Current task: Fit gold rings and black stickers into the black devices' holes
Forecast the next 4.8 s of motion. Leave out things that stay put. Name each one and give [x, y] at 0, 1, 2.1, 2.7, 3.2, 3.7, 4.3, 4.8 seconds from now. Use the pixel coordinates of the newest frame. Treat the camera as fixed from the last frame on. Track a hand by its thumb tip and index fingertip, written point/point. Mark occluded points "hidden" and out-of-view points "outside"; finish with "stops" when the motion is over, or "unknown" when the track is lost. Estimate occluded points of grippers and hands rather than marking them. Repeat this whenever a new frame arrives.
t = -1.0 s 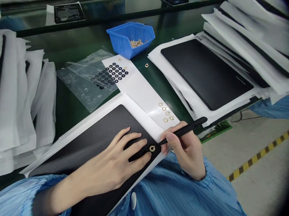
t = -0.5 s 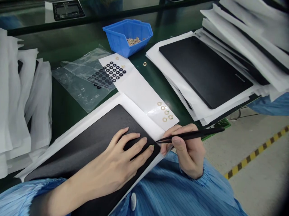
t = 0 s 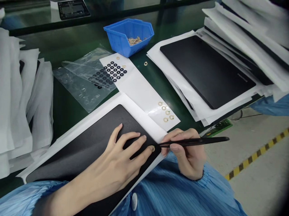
black tweezers: [194, 142] outside [100, 82] [101, 70] [101, 69] [99, 73] [105, 63] [159, 131]
left hand: [138, 158]/[153, 148] [104, 109]/[107, 104] [83, 96]/[71, 96] [55, 76]/[57, 75] [87, 74]/[93, 76] [92, 77]/[98, 79] [93, 80]/[97, 82] [118, 116]/[106, 123]
right hand: [171, 144]/[174, 142] outside [98, 87]/[107, 87] [94, 77]/[99, 78] [96, 72]/[100, 71] [97, 80]/[102, 85] [95, 73]/[102, 78] [150, 141]/[154, 144]

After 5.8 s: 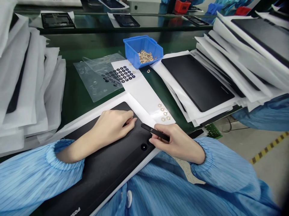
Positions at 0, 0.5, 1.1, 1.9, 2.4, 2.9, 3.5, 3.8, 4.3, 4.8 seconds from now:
black tweezers: [156, 133] [189, 137] [183, 140] [183, 141] [182, 138] [179, 131] [178, 129] [177, 131] [107, 70] [124, 64]
left hand: [134, 121]/[124, 127] [136, 147]/[149, 140] [137, 147]/[149, 144] [137, 146]/[148, 145] [137, 146]/[148, 144] [136, 146]/[149, 144] [136, 147]/[149, 144] [137, 148]/[144, 147] [136, 150]/[140, 148] [109, 110]/[110, 104]
right hand: [151, 138]/[159, 143] [166, 132]/[163, 138] [158, 135]/[162, 141] [157, 136]/[162, 141] [156, 137]/[161, 141] [157, 137]/[159, 135] [159, 135]/[160, 134] [159, 136]/[162, 136] [92, 80]/[102, 84] [113, 78]/[119, 84]

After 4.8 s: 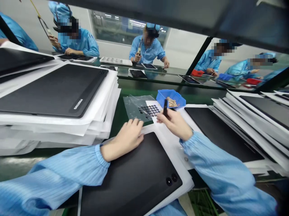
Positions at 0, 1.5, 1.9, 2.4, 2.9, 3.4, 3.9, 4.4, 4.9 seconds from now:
black tweezers: [165, 109] hidden hidden [183, 124] [210, 145] [215, 157] [207, 168] [205, 168] [204, 169]
black tablet shell: [129, 177] [136, 156] [152, 142] [60, 83] [54, 83] stops
gold ring: hidden hidden hidden hidden hidden [189, 156] [181, 172] [180, 174] [179, 175]
left hand: [143, 135]/[144, 130] [153, 134]/[146, 135] [134, 119]/[122, 121] [43, 71]/[39, 72] [168, 146]/[174, 140] [183, 161]/[186, 162] [177, 157]/[181, 158] [163, 180]/[175, 183] [163, 180]/[175, 183]

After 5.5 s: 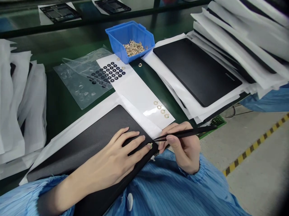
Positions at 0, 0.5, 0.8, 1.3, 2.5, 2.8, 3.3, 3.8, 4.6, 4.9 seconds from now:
black tweezers: [185, 133] [185, 137] [186, 140] hidden [100, 67] [99, 73] [97, 78] [97, 78] [133, 109] [159, 135]
clear sheet of black stickers: [87, 68] [87, 68] [87, 68] [87, 68] [87, 68] [84, 76] [83, 79] [82, 77] [88, 74] [88, 74]
left hand: [137, 157]/[151, 146] [138, 158]/[151, 147] [136, 156]/[146, 147] [135, 155]/[143, 149] [69, 78]/[77, 82] [84, 74]/[89, 77] [88, 78]/[93, 79] [93, 80]/[96, 82] [90, 98]/[78, 95] [131, 130]/[126, 133]
right hand: [167, 136]/[168, 136] [164, 141]/[166, 140] [162, 143]/[165, 144] outside/[168, 9] [95, 78]/[98, 78] [95, 77]/[97, 75] [92, 82]/[100, 85] [93, 83]/[102, 87] [128, 122]/[132, 125] [151, 144]/[155, 149]

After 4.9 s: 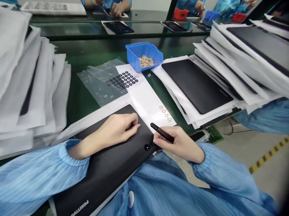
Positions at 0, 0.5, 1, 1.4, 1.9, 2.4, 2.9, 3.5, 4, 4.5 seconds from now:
black tweezers: [162, 133] [162, 135] [177, 131] [187, 136] [184, 139] [184, 140] [183, 140] [183, 139] [181, 134] [182, 136]
left hand: [138, 125]/[134, 128] [138, 126]/[134, 128] [144, 145]/[150, 139] [143, 148]/[156, 143] [143, 150]/[153, 142] [142, 149]/[152, 143] [143, 149]/[152, 143] stops
right hand: [154, 140]/[157, 145] [156, 140]/[162, 145] [165, 131]/[163, 140] [167, 131]/[166, 132] [162, 136]/[166, 140] [160, 137]/[164, 141] [160, 137]/[165, 141] [159, 136]/[165, 142] [160, 133]/[165, 138] [158, 136]/[162, 139]

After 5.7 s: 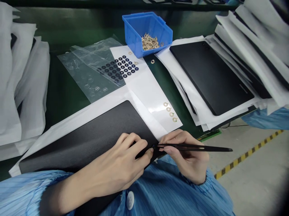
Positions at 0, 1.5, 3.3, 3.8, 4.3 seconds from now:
black tweezers: [195, 148] [137, 104] [267, 118] [266, 114] [277, 107]
black tablet shell: [93, 150] [112, 144] hidden hidden hidden
left hand: [144, 158]/[152, 152] [99, 105]/[93, 115] unknown
right hand: [163, 146]/[167, 147] [130, 108]/[144, 113] [242, 116]/[215, 120] [255, 111]/[243, 109] [265, 99]/[252, 111]

